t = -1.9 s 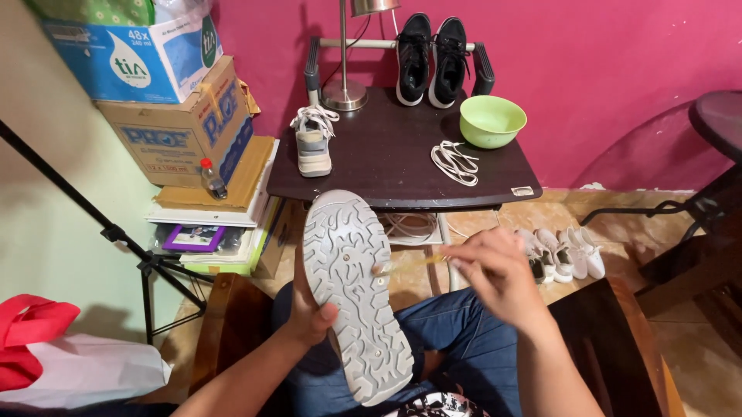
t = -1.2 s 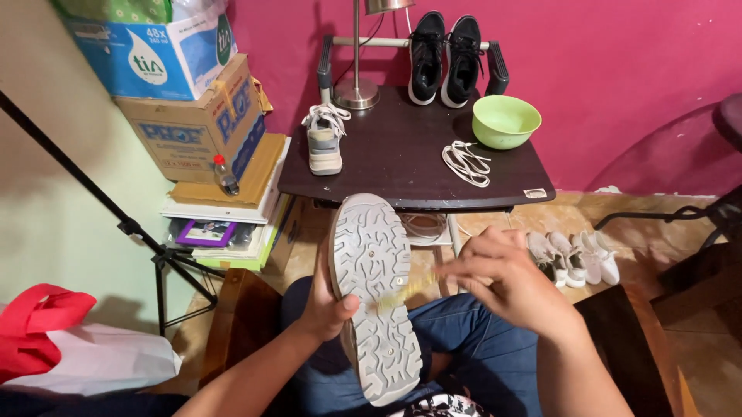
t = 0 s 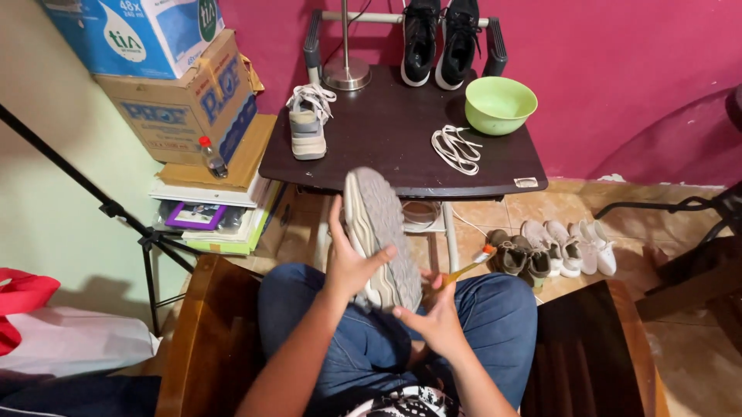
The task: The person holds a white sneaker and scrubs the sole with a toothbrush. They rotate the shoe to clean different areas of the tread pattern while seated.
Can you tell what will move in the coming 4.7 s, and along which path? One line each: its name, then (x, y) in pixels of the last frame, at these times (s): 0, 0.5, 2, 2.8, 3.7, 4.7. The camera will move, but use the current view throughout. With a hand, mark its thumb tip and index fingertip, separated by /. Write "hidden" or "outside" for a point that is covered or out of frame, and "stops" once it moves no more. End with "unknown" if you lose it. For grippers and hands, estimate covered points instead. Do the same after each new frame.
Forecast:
white sneaker with gray sole: (380, 241) (403, 241) (445, 284) (447, 286) (428, 276) (417, 267)
yellow toothbrush: (464, 270) (470, 309) (460, 277) (458, 268) (447, 282) (453, 279)
left hand: (392, 249)/(338, 198) (416, 319)/(364, 261) (426, 333)/(412, 276) (430, 332)/(418, 283) (417, 322)/(396, 268) (409, 320)/(381, 264)
right hand: (398, 307)/(431, 287) (388, 323)/(440, 296) (489, 287)/(480, 274) (488, 274)/(474, 265) (470, 289)/(465, 276) (479, 287)/(475, 280)

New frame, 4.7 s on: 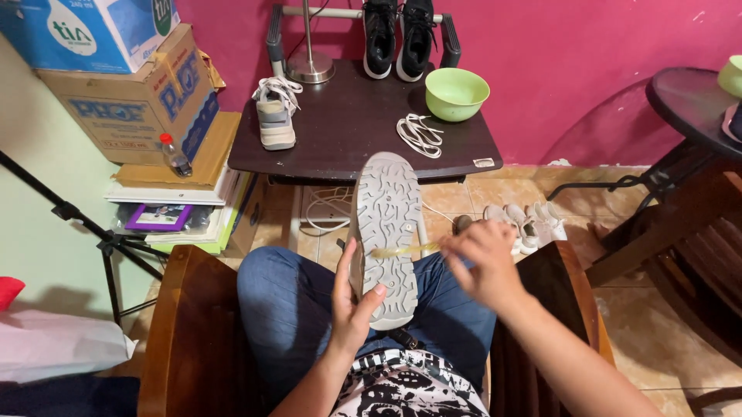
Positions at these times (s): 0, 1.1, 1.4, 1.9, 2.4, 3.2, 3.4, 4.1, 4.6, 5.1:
white sneaker with gray sole: (386, 239) (371, 232) (367, 228) (366, 228) (356, 226) (342, 223) (345, 222) (371, 226) (382, 234) (381, 235)
yellow toothbrush: (420, 248) (415, 261) (427, 251) (429, 245) (423, 258) (420, 266) (415, 274) (419, 267) (424, 265) (426, 269)
left hand: (381, 286)/(353, 240) (359, 278)/(335, 235) (354, 279)/(330, 234) (351, 278)/(328, 234) (346, 276)/(321, 234) (335, 273)/(308, 232) (343, 270)/(312, 231) (357, 277)/(331, 229) (362, 278)/(344, 230) (359, 276)/(339, 230)

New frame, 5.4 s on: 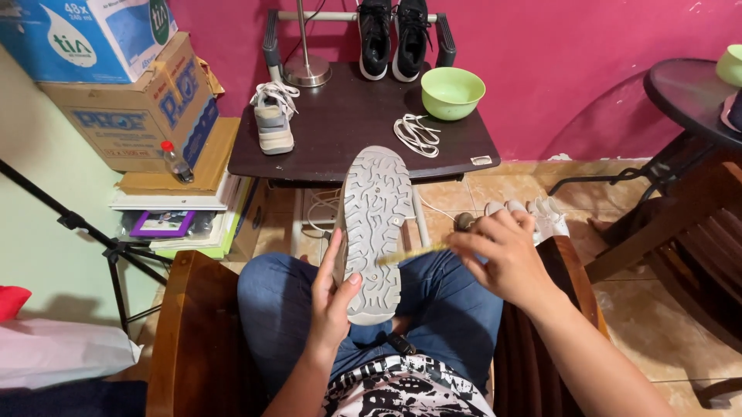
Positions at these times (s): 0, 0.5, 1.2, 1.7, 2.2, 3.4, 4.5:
left hand: (357, 275)/(336, 232) (357, 276)/(338, 234) (363, 275)/(343, 235) (371, 298)/(348, 234) (365, 304)/(339, 238) (372, 303)/(342, 241) (376, 304)/(346, 241)

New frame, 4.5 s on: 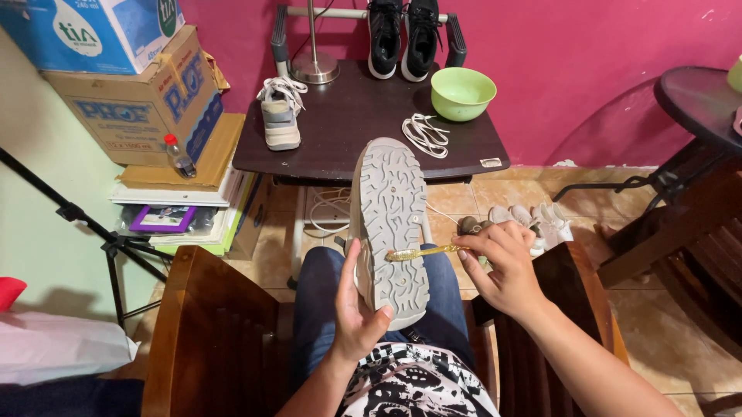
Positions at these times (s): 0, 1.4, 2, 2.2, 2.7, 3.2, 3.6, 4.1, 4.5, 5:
white sneaker with gray sole: (392, 231) (394, 235) (397, 239) (392, 238) (402, 242) (396, 236) (398, 235) (387, 232) (373, 225) (385, 230)
yellow toothbrush: (432, 250) (418, 271) (424, 266) (429, 255) (423, 272) (434, 254) (428, 269) (433, 263) (448, 256) (424, 275)
left hand: (388, 308)/(357, 241) (391, 302)/(362, 240) (393, 301)/(364, 242) (388, 299)/(359, 240) (392, 303)/(369, 243) (384, 307)/(359, 239) (386, 308)/(360, 236) (386, 307)/(353, 236) (377, 304)/(339, 236) (381, 304)/(351, 240)
right hand: (460, 253)/(455, 245) (445, 268)/(436, 260) (447, 264)/(440, 257) (459, 252)/(449, 244) (445, 269)/(438, 263) (463, 250)/(456, 245) (459, 265)/(453, 259) (462, 258)/(457, 253) (477, 252)/(473, 244) (452, 264)/(450, 262)

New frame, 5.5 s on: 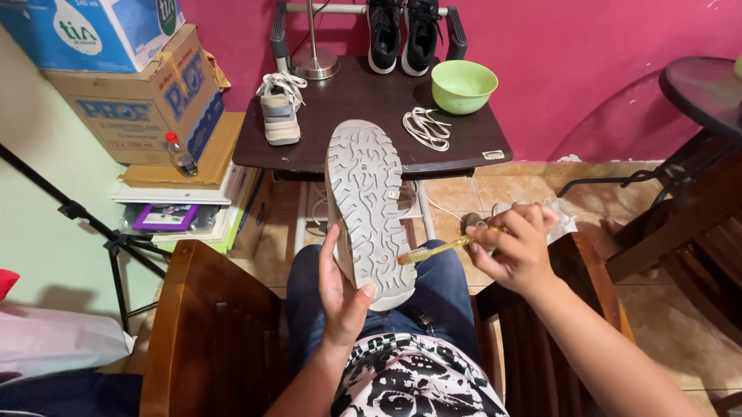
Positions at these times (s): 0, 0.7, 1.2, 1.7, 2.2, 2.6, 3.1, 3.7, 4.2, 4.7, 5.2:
white sneaker with gray sole: (369, 214) (382, 219) (387, 222) (370, 217) (350, 214) (339, 214) (329, 214) (339, 217) (341, 215) (349, 215) (361, 218)
yellow toothbrush: (443, 247) (450, 253) (442, 265) (431, 274) (434, 260) (417, 274) (441, 253) (427, 275) (425, 273) (420, 269) (435, 248)
left hand: (369, 286)/(334, 228) (365, 289)/(345, 229) (369, 287)/(351, 229) (360, 281)/(336, 226) (355, 281)/(320, 230) (348, 284)/(309, 235) (346, 291)/(300, 240) (361, 292)/(313, 241) (362, 291)/(314, 241) (364, 292)/(322, 237) (374, 295)/(331, 238)
right hand: (470, 243)/(468, 239) (472, 249)/(479, 245) (461, 257)/(475, 258) (450, 268)/(453, 255) (452, 260)/(458, 249) (436, 269)/(437, 258) (458, 249)/(461, 240) (447, 269)/(451, 259) (444, 273)/(450, 262) (441, 267)/(446, 256) (457, 250)/(467, 245)

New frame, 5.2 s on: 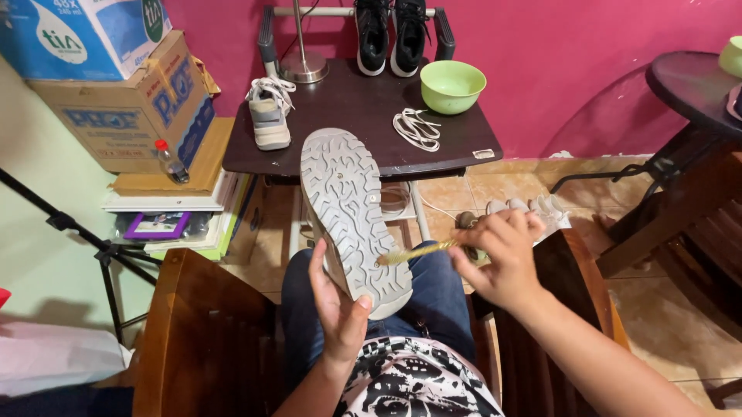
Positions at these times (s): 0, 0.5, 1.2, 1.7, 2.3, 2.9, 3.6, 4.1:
white sneaker with gray sole: (351, 221) (347, 222) (356, 221) (360, 223) (334, 221) (295, 226) (338, 215) (355, 222)
yellow toothbrush: (427, 249) (416, 265) (421, 273) (415, 264) (427, 263) (404, 274) (411, 288) (414, 266)
left hand: (366, 299)/(322, 242) (361, 298)/(332, 251) (367, 299)/(346, 253) (364, 295)/(349, 260) (335, 281)/(330, 263) (320, 281)/(299, 262) (357, 294)/(330, 262) (365, 280)/(326, 239)
right hand: (448, 250)/(459, 245) (439, 261)/(445, 254) (440, 268)/(444, 260) (438, 262)/(437, 251) (447, 257)/(452, 249) (422, 277)/(427, 263) (426, 286)/(428, 270) (436, 266)/(432, 253)

